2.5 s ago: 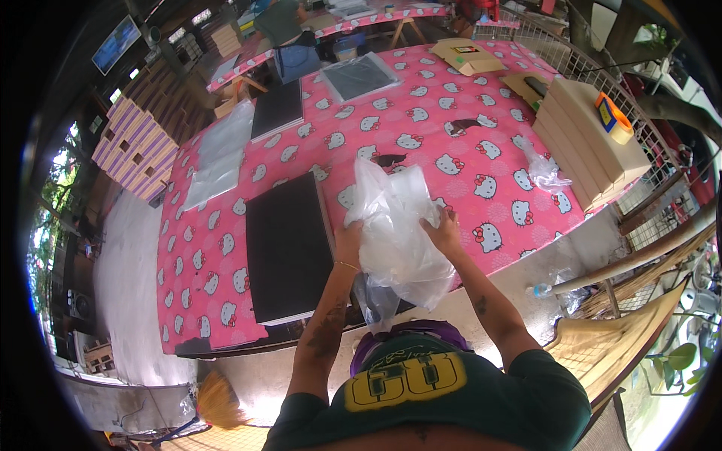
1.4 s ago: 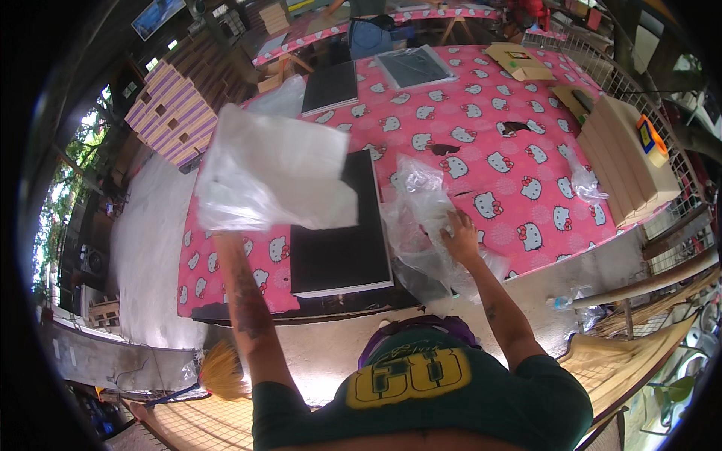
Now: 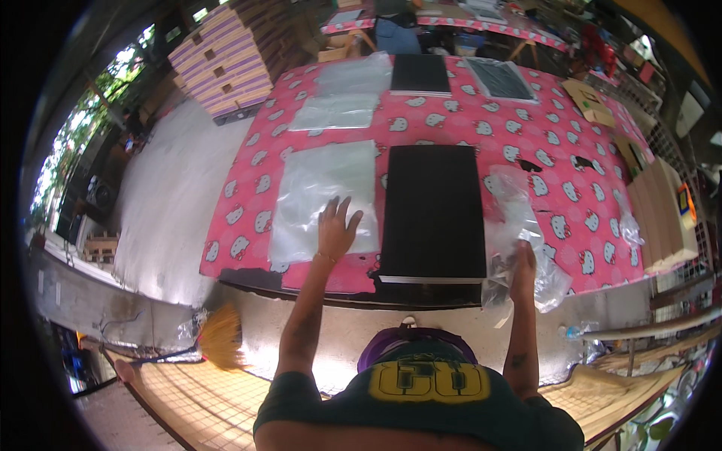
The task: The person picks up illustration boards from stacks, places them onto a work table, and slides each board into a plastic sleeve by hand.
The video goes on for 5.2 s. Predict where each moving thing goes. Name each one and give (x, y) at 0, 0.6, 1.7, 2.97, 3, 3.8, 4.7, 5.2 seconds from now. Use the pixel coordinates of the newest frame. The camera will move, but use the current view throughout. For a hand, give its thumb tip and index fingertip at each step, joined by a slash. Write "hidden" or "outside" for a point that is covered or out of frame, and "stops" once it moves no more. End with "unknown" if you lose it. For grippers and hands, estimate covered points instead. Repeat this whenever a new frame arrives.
clear plastic sleeve: (521, 268) (501, 260) (444, 278) (436, 310) (439, 310) (425, 296) (424, 300) (431, 287)
left hand: (368, 219)/(355, 199) (441, 231)/(429, 245) (421, 278)/(425, 283) (379, 315)/(388, 296) (386, 319)/(394, 300) (368, 275)/(384, 271) (370, 295)/(372, 286) (377, 284)/(378, 270)
right hand: (517, 248)/(513, 244) (568, 241)/(558, 233) (478, 290)/(469, 266) (510, 280)/(503, 275) (516, 274)/(504, 270) (498, 302)/(486, 303) (480, 301)/(482, 286) (484, 286)/(488, 266)

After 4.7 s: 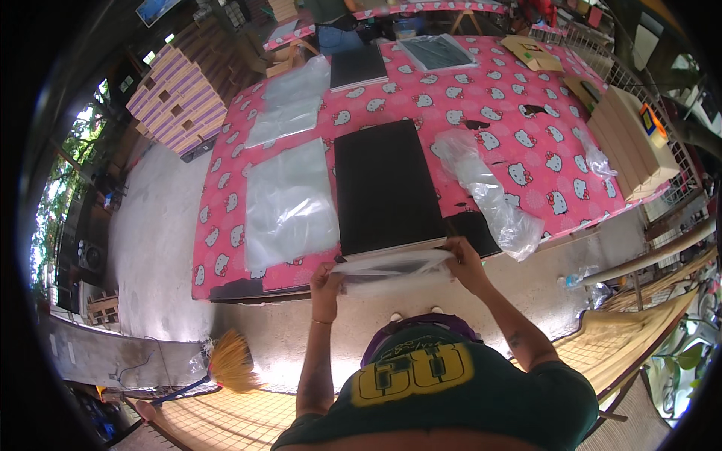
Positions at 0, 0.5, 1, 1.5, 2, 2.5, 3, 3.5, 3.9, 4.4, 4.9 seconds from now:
black and white illustration board: (386, 186) (388, 184) (382, 216) (365, 135) (366, 142) (378, 110) (497, 142) (516, 170) (541, 175) (524, 157) (531, 159)
clear plastic sleeve: (391, 271) (398, 258) (387, 257) (365, 135) (367, 142) (378, 110) (496, 142) (515, 170) (541, 175) (523, 157) (531, 159)
left hand: (339, 276)/(339, 267) (345, 265)/(345, 253) (271, 263)/(288, 243) (301, 191)/(306, 181) (328, 201)/(319, 189) (345, 167)/(346, 168) (459, 204)/(453, 197) (492, 201)/(493, 197) (522, 214)/(520, 208) (509, 188)/(505, 187) (500, 209)/(494, 207)
right hand: (448, 261)/(447, 246) (452, 247)/(451, 227) (493, 233)/(478, 204) (441, 150)/(436, 145) (432, 174)/(430, 174) (469, 182)/(459, 176) (525, 188)/(532, 182) (558, 207)/(561, 202) (590, 215)/(587, 213) (515, 225)/(527, 215) (532, 214)/(521, 213)

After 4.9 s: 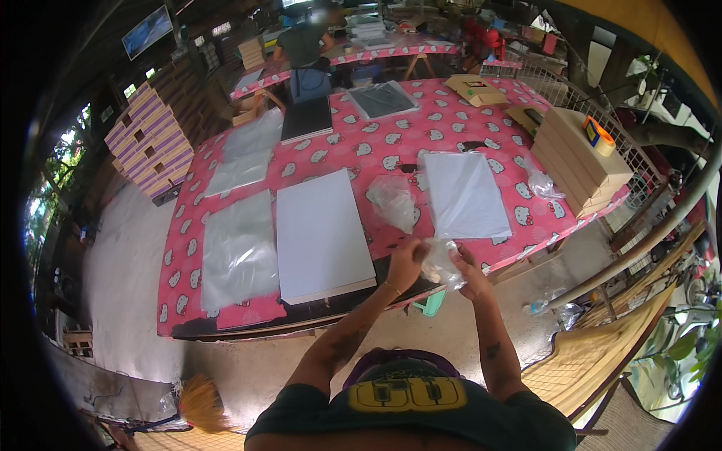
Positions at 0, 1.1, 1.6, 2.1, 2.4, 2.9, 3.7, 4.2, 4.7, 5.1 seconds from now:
clear plastic sleeve: (441, 263) (425, 237) (472, 234) (441, 256) (413, 250) (388, 264) (384, 276) (328, 291) (336, 293) (357, 301)
crumpled clear plastic sleeve: hidden (389, 242) (307, 147) (390, 210) stops
left hand: (428, 246)/(423, 244) (352, 220)/(349, 226) (347, 183)/(343, 179) (424, 244)/(420, 243) (380, 230)/(380, 231) (325, 257)/(315, 239) (319, 293)/(313, 280) (281, 270)/(289, 262) (269, 274)/(290, 273) (291, 307)/(298, 304)
right hand: (461, 247)/(452, 247) (478, 231)/(472, 232) (504, 240)/(499, 233) (449, 244)/(447, 244) (448, 240)/(446, 240) (449, 265)/(441, 256) (428, 277)/(434, 273) (387, 294)/(385, 299) (400, 278)/(384, 282) (413, 291)/(401, 295)

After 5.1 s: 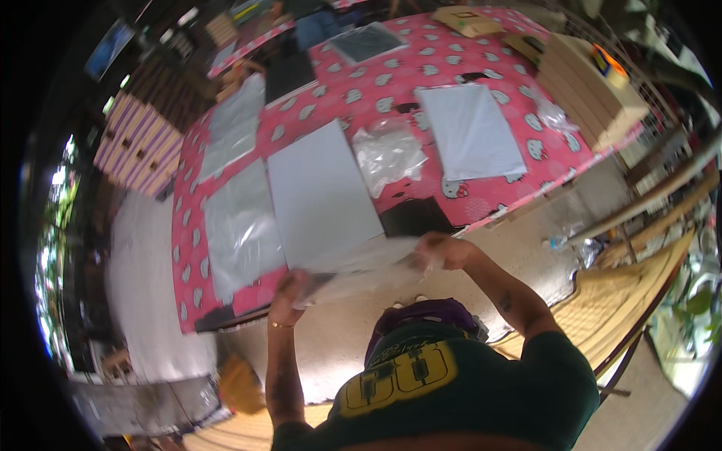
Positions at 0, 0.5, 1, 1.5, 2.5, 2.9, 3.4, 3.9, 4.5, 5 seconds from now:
black and white illustration board: (323, 194) (323, 194) (324, 199) (276, 167) (286, 149) (278, 153) (286, 151) (287, 152) (296, 143) (303, 150)
clear plastic sleeve: (363, 268) (355, 274) (347, 258) (272, 172) (276, 130) (257, 127) (273, 135) (278, 139) (295, 144) (302, 151)
left hand: (298, 284)/(305, 278) (302, 290)/(296, 278) (288, 277)/(289, 268) (195, 222)/(197, 201) (199, 184)/(209, 172) (175, 155)/(179, 148) (204, 172)/(208, 168) (217, 179)/(224, 178) (274, 228)/(278, 225) (281, 234)/(285, 232)
right hand: (424, 247)/(412, 252) (405, 254)/(400, 237) (397, 236)/(392, 225) (357, 125)/(340, 111) (344, 111)/(351, 108) (290, 44)/(292, 38) (324, 101)/(320, 102) (334, 104)/(332, 113) (366, 177)/(366, 180) (374, 185)/(373, 186)

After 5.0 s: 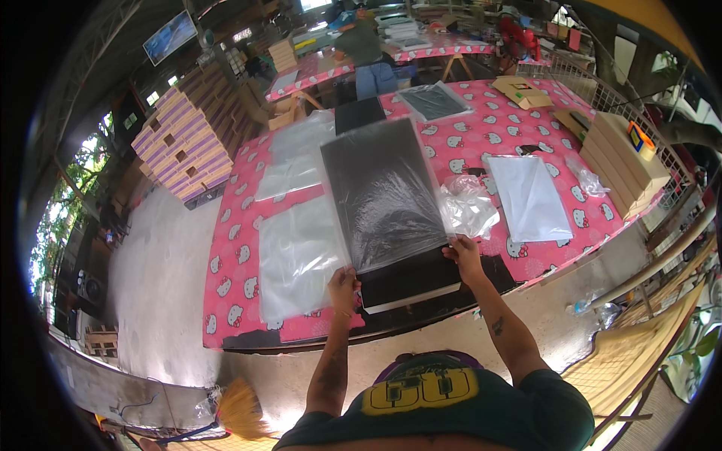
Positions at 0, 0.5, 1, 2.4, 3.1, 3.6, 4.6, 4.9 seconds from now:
black and white illustration board: (384, 194) (399, 226) (400, 232) (526, 195) stops
clear plastic sleeve: (384, 194) (399, 226) (400, 232) (526, 195) stops
crumpled clear plastic sleeve: (588, 179) (588, 179) (588, 179) (588, 179) (563, 216) (474, 234) (364, 296) (358, 294)
left hand: (352, 270)/(354, 268) (359, 282)/(355, 275) (361, 294)/(358, 294) (500, 232)/(499, 229) (527, 242)/(516, 226) (425, 221)/(421, 240) (373, 281)/(375, 283) (358, 291)/(361, 291)
right hand: (453, 238)/(450, 239) (460, 252)/(459, 246) (462, 261)/(463, 260) (565, 233)/(565, 231) (542, 226)/(537, 213) (504, 185)/(491, 184) (403, 276)/(408, 280) (397, 277)/(402, 282)

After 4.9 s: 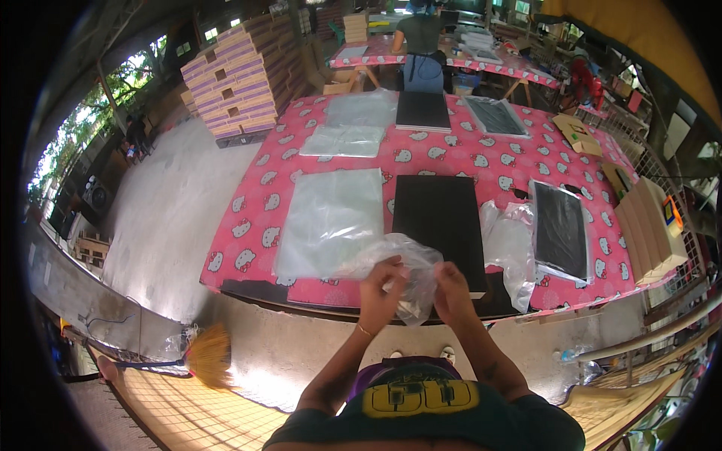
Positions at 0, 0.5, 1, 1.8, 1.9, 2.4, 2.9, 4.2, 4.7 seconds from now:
crumpled clear plastic sleeve: (400, 271) (399, 266) (403, 310) (462, 310) (445, 308) (431, 291) (409, 300) (432, 302) (436, 302)
left hand: (395, 269)/(397, 269) (384, 280)/(387, 275) (396, 304)/(403, 296) (399, 318)/(401, 318) (381, 296)/(388, 296) (383, 298)/(391, 299) (352, 285)/(367, 285) (385, 299)/(385, 283) (389, 300)/(387, 284)
right hand: (436, 266)/(439, 272) (430, 276)/(422, 264) (420, 320)/(417, 317) (498, 272)/(490, 269) (491, 279)/(482, 279) (488, 305)/(468, 286) (474, 325)/(460, 315) (481, 302)/(489, 281) (487, 302)/(490, 285)

